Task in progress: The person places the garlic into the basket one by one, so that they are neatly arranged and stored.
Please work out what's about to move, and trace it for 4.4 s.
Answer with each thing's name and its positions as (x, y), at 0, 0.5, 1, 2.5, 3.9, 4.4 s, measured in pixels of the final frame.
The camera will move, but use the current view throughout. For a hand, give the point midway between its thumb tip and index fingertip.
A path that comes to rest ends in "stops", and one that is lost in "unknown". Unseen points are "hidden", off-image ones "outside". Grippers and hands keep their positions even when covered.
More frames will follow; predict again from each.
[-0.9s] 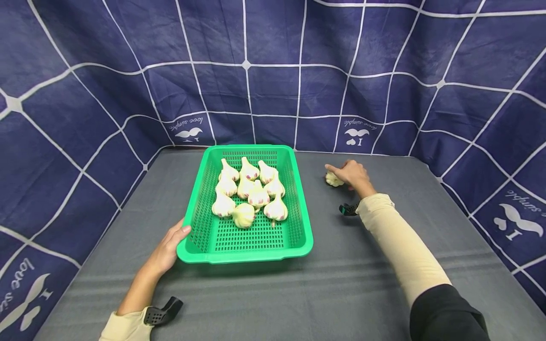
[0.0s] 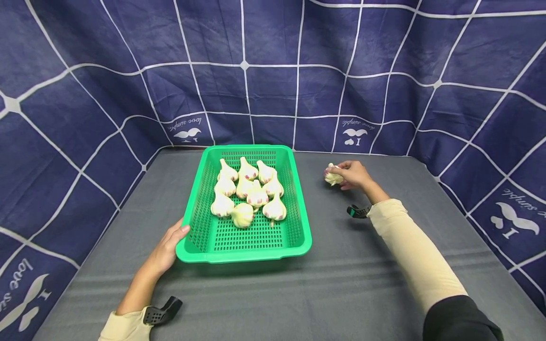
white garlic bulb: (334, 175) (327, 172) (321, 166) (257, 204) (222, 236) (220, 226)
right hand: (331, 170) (325, 170) (317, 168) (263, 209) (222, 242) (217, 228)

